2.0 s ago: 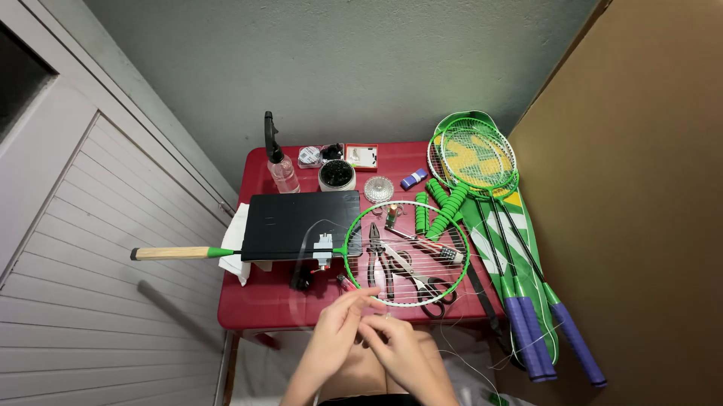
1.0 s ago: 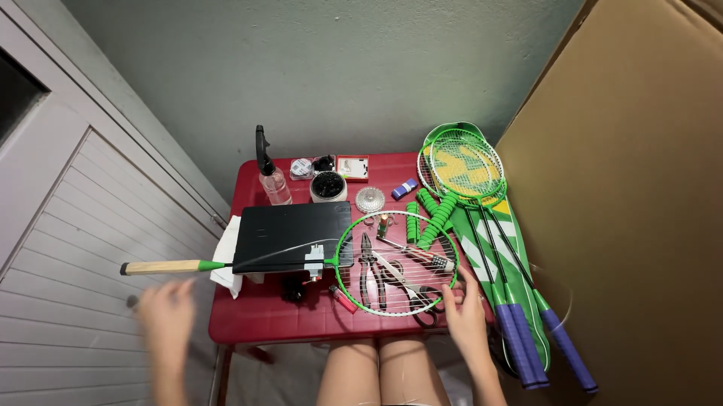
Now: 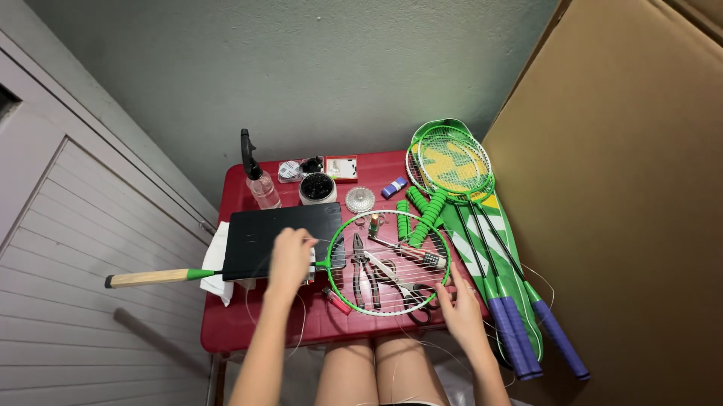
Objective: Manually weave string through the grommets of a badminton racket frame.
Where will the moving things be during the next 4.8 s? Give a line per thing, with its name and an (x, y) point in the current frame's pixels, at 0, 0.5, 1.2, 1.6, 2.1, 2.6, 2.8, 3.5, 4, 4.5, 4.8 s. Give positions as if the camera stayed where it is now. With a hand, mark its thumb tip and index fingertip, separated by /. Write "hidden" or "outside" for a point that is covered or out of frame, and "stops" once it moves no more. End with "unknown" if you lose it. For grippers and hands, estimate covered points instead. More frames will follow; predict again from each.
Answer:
thin white racket string: (320, 239) (264, 282) (321, 237) (266, 262) (273, 272) (311, 241) (277, 259) (305, 249) (294, 247) (279, 241) (299, 248)
left hand: (314, 240)/(308, 241) (142, 380)/(135, 393) (315, 239)/(310, 245) (150, 337)/(152, 345) (225, 275)/(214, 269) (300, 248)/(292, 252) (224, 292)/(218, 296) (260, 263)/(246, 251) (273, 250)/(264, 259) (143, 359)/(123, 368) (282, 255)/(271, 240)

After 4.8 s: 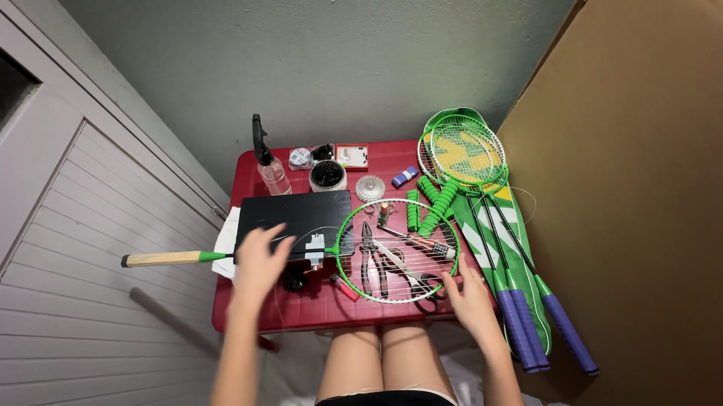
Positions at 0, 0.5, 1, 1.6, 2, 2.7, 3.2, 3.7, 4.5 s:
thin white racket string: (307, 233) (287, 228) (288, 227) (332, 225) (281, 241) (337, 225) (271, 240) (316, 230) (316, 225)
left hand: (290, 239)/(280, 225) (246, 236)/(236, 243) (155, 302)/(136, 305) (330, 225)/(321, 227) (128, 301)/(122, 311) (339, 224)/(329, 222) (186, 260)/(183, 261) (299, 234)/(292, 223) (297, 219)/(295, 227)
right hand: (444, 278)/(463, 253) (445, 276)/(463, 252) (444, 277)/(463, 252) (445, 278)/(463, 254) (444, 277)/(463, 252) (445, 277)/(463, 252) (446, 275)/(465, 251) (452, 262)/(466, 243) (458, 241)/(461, 234)

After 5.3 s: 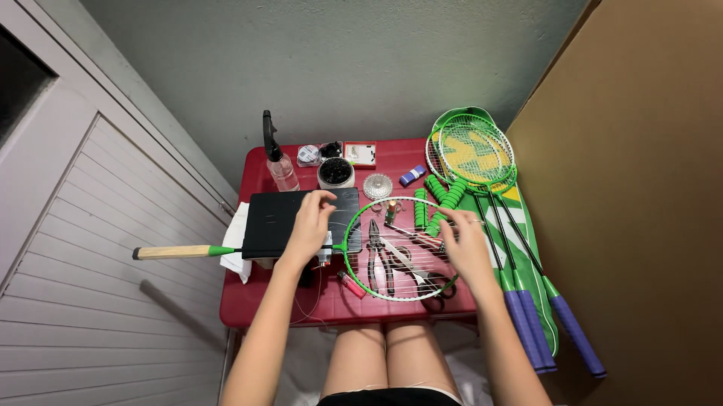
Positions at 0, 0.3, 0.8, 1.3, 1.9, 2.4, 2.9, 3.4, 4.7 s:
thin white racket string: (342, 211) (354, 215) (346, 216) (345, 218) (352, 221) (385, 214) (365, 218) (385, 221) (446, 229)
left hand: (330, 208)/(331, 198) (339, 212)/(339, 204) (331, 210)/(333, 201) (332, 212)/(334, 204) (348, 217)/(349, 207) (382, 220)/(382, 216) (349, 207)/(350, 199) (382, 228)/(382, 221) (430, 234)/(430, 232)
right hand: (441, 222)/(442, 208) (413, 222)/(410, 208) (412, 220)/(409, 209) (418, 218)/(414, 207) (357, 227)/(363, 227) (397, 217)/(403, 215) (381, 222)/(384, 219) (385, 222)/(390, 220) (477, 229)/(474, 220)

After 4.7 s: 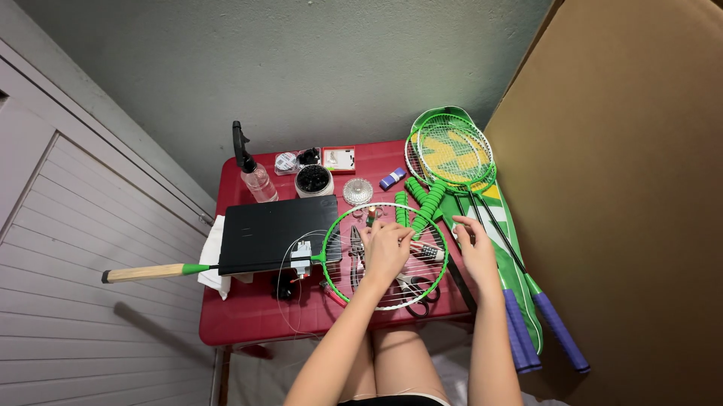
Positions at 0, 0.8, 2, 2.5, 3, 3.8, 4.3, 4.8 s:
thin white racket string: (427, 229) (428, 225) (422, 213) (521, 196) (429, 215) (477, 192) (436, 221) (531, 196)
left hand: (411, 235)/(411, 233) (424, 231)/(422, 230) (358, 314)/(323, 255) (357, 317)/(321, 257) (358, 317)/(323, 259) (358, 313)/(324, 257) stops
right hand: (458, 228)/(455, 218) (436, 222)/(431, 221) (432, 210)/(428, 210) (622, 190)/(604, 188) (438, 213)/(432, 211) (511, 185)/(498, 182) (439, 222)/(438, 219) (622, 181)/(603, 182)

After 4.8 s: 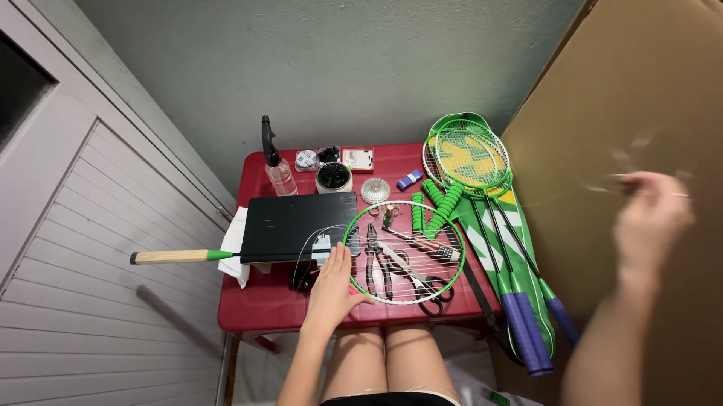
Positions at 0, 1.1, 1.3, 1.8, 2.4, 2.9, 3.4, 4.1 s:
thin white racket string: (554, 200) (573, 187) (466, 205) (534, 216) (504, 304) (471, 222) (508, 204) (451, 214)
right hand: (648, 189)/(629, 190) (612, 188)/(597, 186) (481, 197)/(474, 197) (568, 222)/(558, 219) (520, 353)/(525, 340) (497, 220)/(488, 211) (550, 200)/(540, 194) (452, 214)/(450, 212)

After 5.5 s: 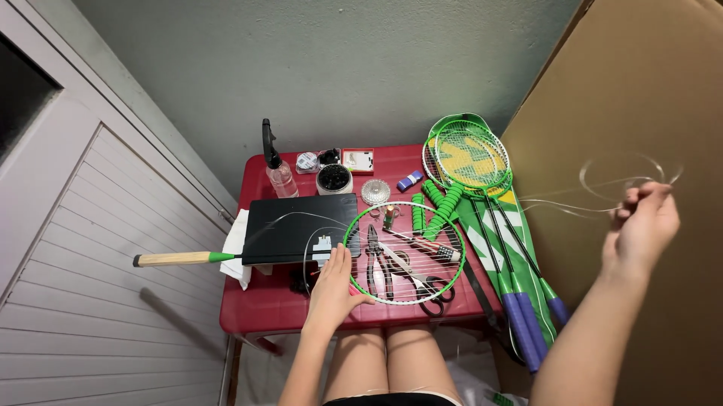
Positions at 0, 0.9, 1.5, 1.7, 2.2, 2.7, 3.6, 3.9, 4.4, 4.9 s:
thin white racket string: (571, 203) (522, 219) (499, 320) (493, 315) (456, 215) (510, 209) (469, 212) (511, 206) (451, 214) (529, 213)
right hand: (652, 187)/(634, 191) (552, 220)/(542, 213) (520, 372)/(525, 351) (548, 354)/(552, 326) (465, 212)/(457, 209) (563, 212)/(549, 211) (492, 211)/(486, 214) (556, 210)/(549, 211) (451, 214)/(451, 213) (583, 204)/(571, 205)

